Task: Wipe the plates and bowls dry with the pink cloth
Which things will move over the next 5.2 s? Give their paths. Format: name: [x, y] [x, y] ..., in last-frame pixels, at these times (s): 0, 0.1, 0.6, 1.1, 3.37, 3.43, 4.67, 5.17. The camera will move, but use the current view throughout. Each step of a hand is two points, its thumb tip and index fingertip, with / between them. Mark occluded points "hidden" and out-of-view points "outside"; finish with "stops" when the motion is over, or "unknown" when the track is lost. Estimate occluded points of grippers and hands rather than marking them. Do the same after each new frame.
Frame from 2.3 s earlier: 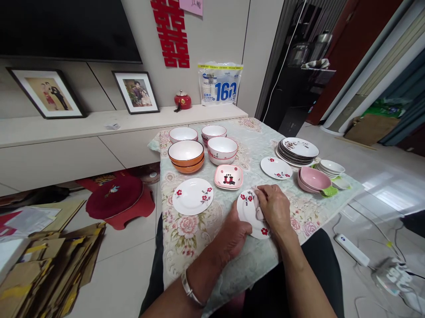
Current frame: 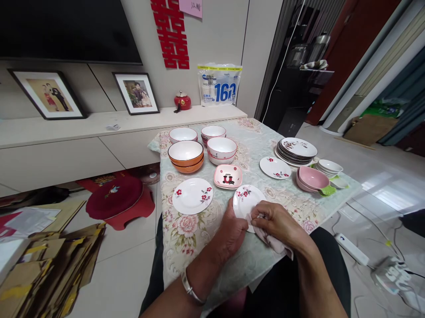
white plate with red flowers: [250, 207] [249, 207] [247, 207] [248, 208] [253, 211] stops
pink cloth: [268, 234] [267, 232] [254, 226] [256, 225] [276, 209] [275, 208] [253, 213] [267, 208]
left hand: [248, 229]/[245, 193] [249, 230]/[246, 194] [251, 230]/[248, 196] [251, 229]/[247, 195] [254, 207]/[251, 196] [254, 208]/[252, 197] [258, 214]/[253, 197] [257, 212]/[252, 194]
right hand: [256, 220]/[255, 224] [258, 214]/[257, 219] [244, 204]/[242, 207] [250, 206]/[248, 206] [275, 197]/[273, 193] [275, 196]/[272, 191] [246, 198]/[244, 204] [262, 189]/[260, 192]

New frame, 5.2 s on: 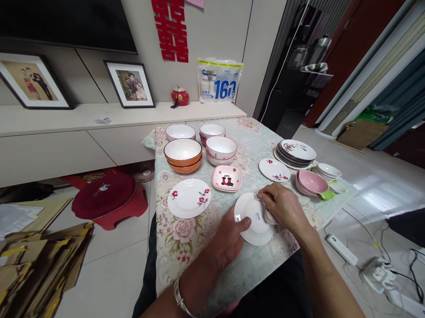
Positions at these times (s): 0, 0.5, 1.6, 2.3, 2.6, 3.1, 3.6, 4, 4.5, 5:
pink cloth: [267, 212] [257, 219] [254, 217] [250, 219] [256, 216] [260, 215] [251, 217] [250, 222] [257, 217] [257, 216]
left hand: [259, 218]/[253, 198] [256, 216]/[252, 200] [241, 204]/[246, 197] [249, 211]/[247, 196] [248, 215]/[242, 195] [247, 214]/[244, 195] [250, 215]/[244, 194] [248, 215]/[241, 197] [248, 218]/[242, 196] [247, 211]/[245, 196]
right hand: [263, 192]/[261, 195] [249, 200]/[246, 203] [249, 198]/[248, 202] [244, 198]/[240, 202] [253, 194]/[250, 197] [256, 193]/[253, 195] [247, 197]/[243, 198] [245, 199]/[240, 202] [255, 194]/[251, 195] [254, 194]/[250, 196]

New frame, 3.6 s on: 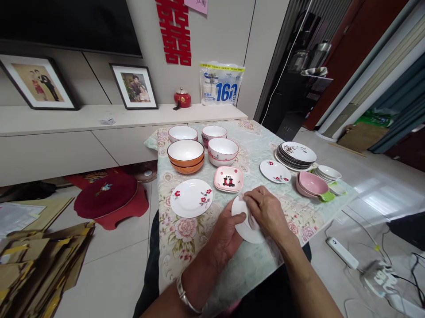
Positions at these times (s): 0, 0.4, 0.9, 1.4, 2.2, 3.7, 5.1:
pink cloth: [252, 218] [251, 223] [258, 218] [258, 217] [258, 220] stops
right hand: [248, 198]/[244, 199] [246, 200]/[242, 203] [256, 196]/[252, 196] [255, 195]/[251, 197] [258, 201]/[254, 202] [259, 195]/[254, 196] [261, 197]/[258, 199]

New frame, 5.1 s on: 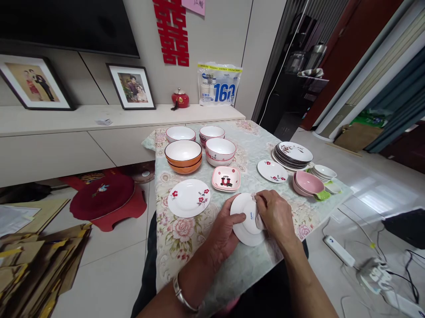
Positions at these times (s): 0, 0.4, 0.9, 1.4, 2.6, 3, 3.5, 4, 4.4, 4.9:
white plate with red flowers: [249, 219] [248, 221] [246, 223] [245, 220] [246, 221] [244, 219] [244, 216] stops
pink cloth: [258, 218] [254, 219] [246, 226] [251, 225] [257, 228] [259, 229] [253, 224] [253, 231] stops
left hand: [248, 216]/[242, 195] [247, 221]/[244, 198] [250, 221]/[248, 199] [245, 206]/[247, 199] [245, 211]/[241, 198] [242, 205]/[243, 199] [247, 210]/[244, 196] [243, 205]/[243, 198] stops
right hand: [258, 196]/[255, 198] [252, 199]/[248, 198] [243, 202]/[238, 201] [249, 199]/[245, 200] [257, 203]/[253, 204] [256, 203]/[253, 202] [252, 199]/[247, 195] [251, 212]/[250, 215] [254, 205]/[253, 208] [252, 205]/[251, 209]

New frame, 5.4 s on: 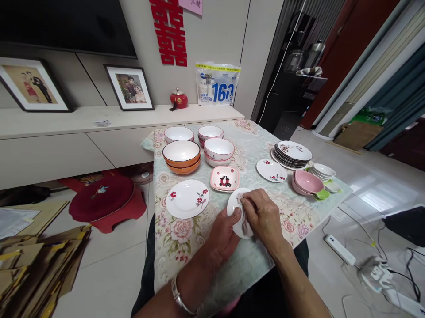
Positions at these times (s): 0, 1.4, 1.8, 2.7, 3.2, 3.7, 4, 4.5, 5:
white plate with red flowers: [243, 213] [246, 212] [241, 204] [241, 203] [245, 207] [243, 206] [248, 214] [244, 209] [253, 215]
pink cloth: [245, 221] [261, 218] [257, 234] [260, 220] [266, 220] [244, 198] [241, 193] [252, 205] [252, 206]
left hand: [245, 207]/[248, 198] [250, 211]/[251, 199] [241, 203]/[243, 193] [242, 204]/[242, 192] [248, 209]/[244, 195] [245, 207]/[246, 195] [252, 212]/[255, 201] [247, 208]/[251, 198] [256, 216]/[261, 205]
right hand: [246, 199]/[241, 200] [262, 194]/[260, 197] [260, 208]/[259, 211] [263, 197]/[259, 198] [264, 195]/[259, 198] [248, 207]/[244, 189] [246, 199]/[240, 188] [257, 190]/[252, 181] [250, 181]/[245, 187]

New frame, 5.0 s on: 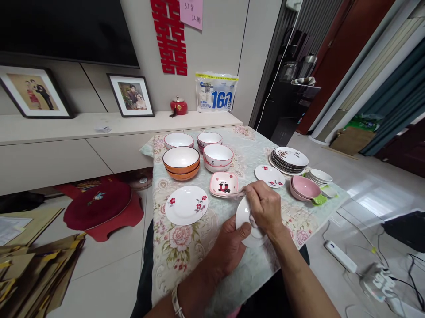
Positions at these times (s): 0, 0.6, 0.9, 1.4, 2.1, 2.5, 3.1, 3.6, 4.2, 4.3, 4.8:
white plate with red flowers: [252, 221] [262, 219] [258, 220] [256, 210] [249, 218] stops
pink cloth: [251, 212] [259, 191] [284, 228] [280, 222] [253, 212] [256, 215] [246, 219] [241, 212] [239, 217] [239, 213] [257, 217]
left hand: [255, 223]/[260, 211] [260, 237]/[275, 220] [260, 238]/[275, 224] [251, 225]/[240, 195] [253, 229]/[248, 202] [255, 231]/[251, 205] [251, 241]/[248, 205] [248, 243]/[246, 202] [229, 203]/[249, 205] [228, 203]/[247, 203] [236, 210]/[242, 206]
right hand: [249, 187]/[244, 193] [278, 189]/[257, 195] [267, 204]/[264, 199] [266, 203]/[265, 195] [260, 202]/[258, 189] [264, 216]/[252, 204] [254, 223]/[241, 217] [243, 210]/[237, 201] [235, 217]/[231, 211] [237, 211]/[234, 204] [257, 215]/[256, 214]

